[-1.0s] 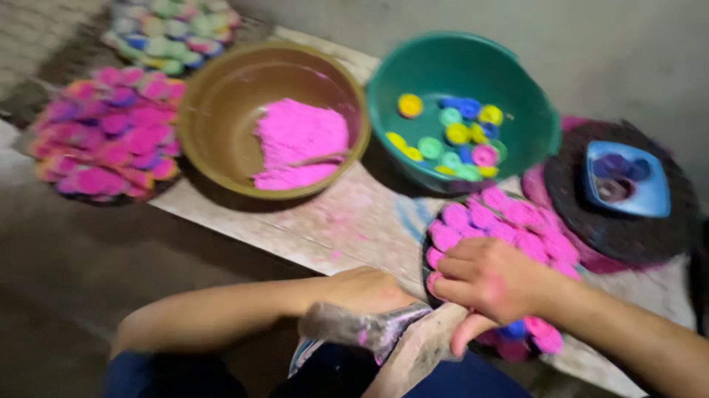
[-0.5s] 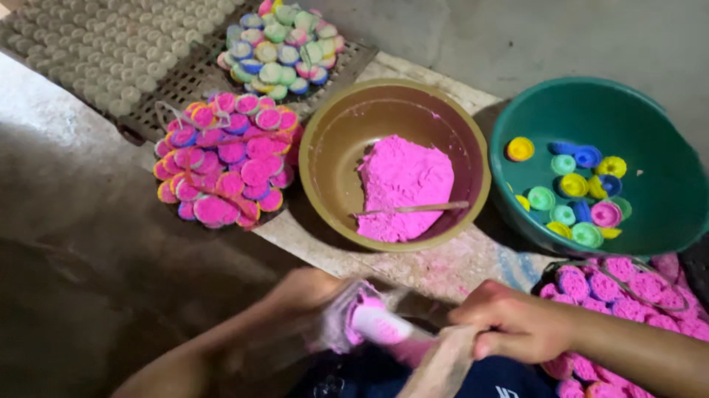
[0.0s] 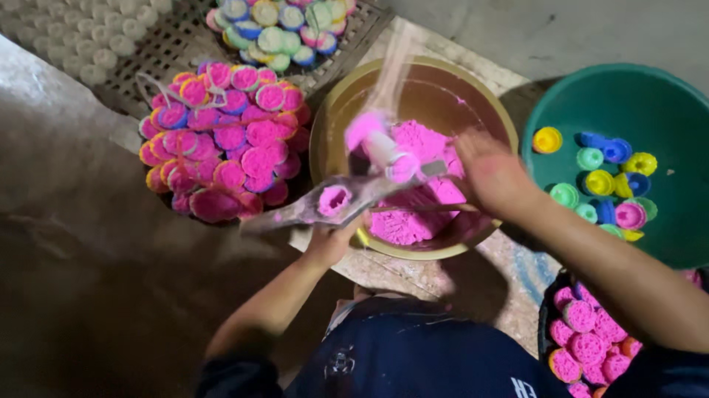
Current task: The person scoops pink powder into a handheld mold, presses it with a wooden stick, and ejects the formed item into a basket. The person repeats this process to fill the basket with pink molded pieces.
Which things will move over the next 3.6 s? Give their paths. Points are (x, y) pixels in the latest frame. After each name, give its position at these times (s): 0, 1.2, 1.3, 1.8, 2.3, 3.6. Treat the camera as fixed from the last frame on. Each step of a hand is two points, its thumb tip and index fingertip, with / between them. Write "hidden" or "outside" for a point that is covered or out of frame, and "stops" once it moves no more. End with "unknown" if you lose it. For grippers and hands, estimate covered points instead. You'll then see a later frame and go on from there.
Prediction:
metal hand press mold with wooden lever and white plunger: (343, 197) (385, 183) (392, 195) (368, 181) (358, 177) (332, 164)
thin wooden scooping stick: (423, 208) (477, 207) (476, 203) (443, 192) (444, 186) (418, 163)
lump of pink paste: hidden (424, 188) (422, 200) (381, 182) (371, 176) (344, 168)
left hand: (367, 213)/(369, 208) (412, 181)/(400, 150) (423, 204)/(409, 159) (390, 200)/(389, 185) (387, 176)/(383, 157) (361, 159)/(343, 136)
right hand: (454, 182)/(457, 150) (512, 217)/(493, 209) (512, 205)/(496, 194) (492, 221)/(476, 200) (501, 225)/(486, 209) (488, 212)/(468, 173)

